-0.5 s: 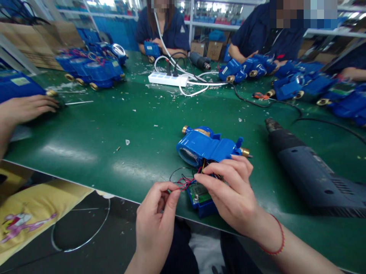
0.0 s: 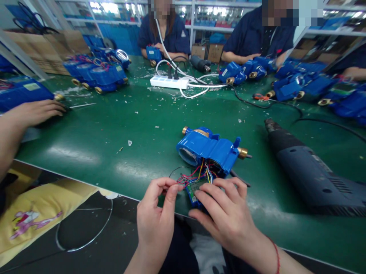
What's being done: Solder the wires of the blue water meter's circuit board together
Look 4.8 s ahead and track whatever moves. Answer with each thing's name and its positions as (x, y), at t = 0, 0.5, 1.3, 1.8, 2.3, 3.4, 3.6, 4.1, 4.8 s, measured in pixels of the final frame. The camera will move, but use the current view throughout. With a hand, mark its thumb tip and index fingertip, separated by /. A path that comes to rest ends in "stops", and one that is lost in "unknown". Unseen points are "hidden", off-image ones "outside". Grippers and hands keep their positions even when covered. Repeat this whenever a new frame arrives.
red and grey cutting pliers: (238, 176) (238, 176) (254, 182) (262, 185) (218, 222) (201, 218) (200, 218) stops
green circuit board in blue holder: (199, 192) (208, 193) stops
thin red and black wires: (184, 182) (185, 190) (186, 186) (186, 187) (187, 186) (185, 186) stops
left hand: (174, 185)/(172, 185) (172, 192)/(167, 194) (179, 195)/(176, 196) (179, 193)/(176, 195) (182, 193)/(181, 192) (178, 197)/(179, 198) (178, 198)/(179, 199) (175, 195)/(176, 197) (176, 195)/(177, 197)
right hand: (197, 207)/(201, 196) (223, 205)/(218, 205) (229, 174)/(240, 153) (264, 193)/(265, 192) (231, 251)/(201, 235) (201, 232)/(192, 234) (201, 233)/(192, 234) (197, 232)/(191, 235) (196, 228)/(191, 232)

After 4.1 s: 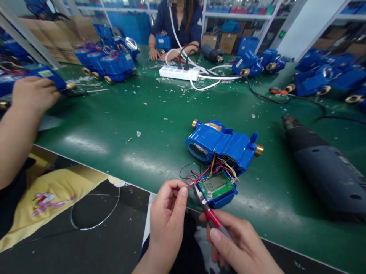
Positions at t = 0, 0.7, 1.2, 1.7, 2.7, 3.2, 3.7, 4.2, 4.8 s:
red and grey cutting pliers: (209, 212) (209, 212) (209, 212) (209, 210) (210, 208) (211, 212) (242, 222) (210, 161) (208, 166)
right hand: (208, 227)/(199, 228) (206, 222)/(198, 225) (207, 223)/(199, 228) (207, 222)/(197, 222) (210, 218)/(200, 222) (209, 219)/(199, 222) (250, 221)/(224, 203) (218, 181)/(211, 178) (217, 185)/(209, 179)

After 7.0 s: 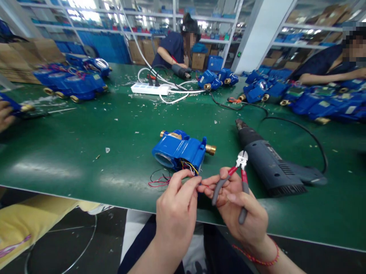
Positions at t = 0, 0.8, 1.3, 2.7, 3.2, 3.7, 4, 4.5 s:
red and grey cutting pliers: (237, 175) (233, 181) (236, 171) (224, 206) (223, 208) (222, 211) (228, 205) (218, 212)
thin red and black wires: (197, 183) (204, 182) stops
left hand: (192, 184)/(199, 179) (195, 183)/(200, 181) (199, 184)/(199, 180) stops
right hand: (227, 194)/(223, 178) (209, 182)/(216, 179) (212, 178)/(221, 174) (222, 216)/(211, 208) (222, 216)/(210, 220) (219, 215)/(212, 230) (225, 213)/(212, 215) (219, 223)/(203, 223)

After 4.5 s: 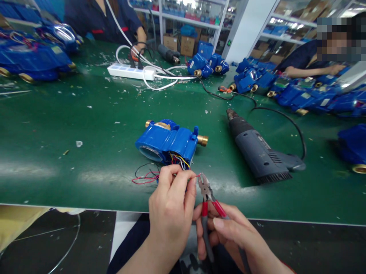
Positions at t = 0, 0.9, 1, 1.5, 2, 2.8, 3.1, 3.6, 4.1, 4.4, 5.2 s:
red and grey cutting pliers: (211, 206) (222, 199) (225, 199) (215, 200) (208, 204) (208, 205) (209, 205) (224, 193) (223, 184) (213, 176) (209, 166)
green circuit board in blue holder: hidden hidden hidden hidden hidden hidden hidden hidden (185, 183) (185, 183) (171, 187)
thin red and black wires: (197, 176) (196, 177) (197, 177) (194, 176) (193, 176) (193, 176) (193, 176) (194, 176) (174, 172) (168, 171) (158, 175)
left hand: (189, 180)/(193, 176) (190, 180)/(194, 177) (189, 179)/(195, 176) (186, 180)/(191, 176) (186, 178)/(189, 178) (187, 180)/(189, 179) (187, 180)/(190, 178) (188, 180)/(190, 178) (182, 184)/(184, 180) (167, 187)/(167, 185) (155, 184)/(151, 185)
right hand: (213, 218)/(195, 219) (221, 210)/(206, 206) (223, 209)/(211, 201) (215, 213)/(198, 202) (206, 216)/(193, 209) (204, 213)/(203, 228) (205, 211)/(204, 227) (220, 196)/(205, 196) (213, 196)/(206, 186) (205, 183)/(203, 168) (190, 183)/(182, 177)

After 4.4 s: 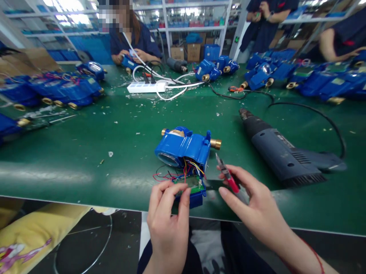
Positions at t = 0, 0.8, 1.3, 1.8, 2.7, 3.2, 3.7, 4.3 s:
red and grey cutting pliers: (228, 179) (228, 170) stops
green circuit board in blue holder: (193, 189) (188, 189) (186, 196) (185, 195) (183, 192) (185, 191) (185, 196) (183, 192)
thin red and black wires: (184, 175) (176, 179) (172, 181) (172, 182) (167, 183) (170, 191) (174, 192) (169, 191)
left hand: (185, 190)/(184, 188) (173, 187)/(170, 188) (175, 187)/(171, 187) (171, 190)/(171, 190) (155, 191)/(158, 190) (165, 199)/(168, 201) (170, 198)/(174, 200) (164, 198)/(166, 199)
right hand: (221, 186)/(218, 171) (206, 186)/(198, 180) (179, 177)/(178, 183) (182, 177)/(180, 185) (186, 179)/(181, 183) (190, 181)/(183, 185) (181, 192)/(177, 191) (184, 190)/(180, 189)

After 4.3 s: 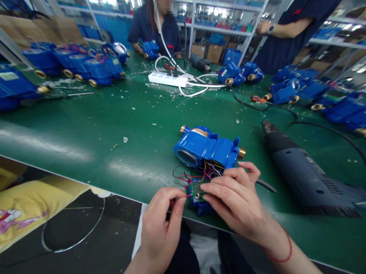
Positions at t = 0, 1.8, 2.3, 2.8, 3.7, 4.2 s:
thin red and black wires: (188, 192) hidden hidden (182, 180) stops
right hand: (206, 194)/(202, 193) (202, 178)/(202, 183) unknown

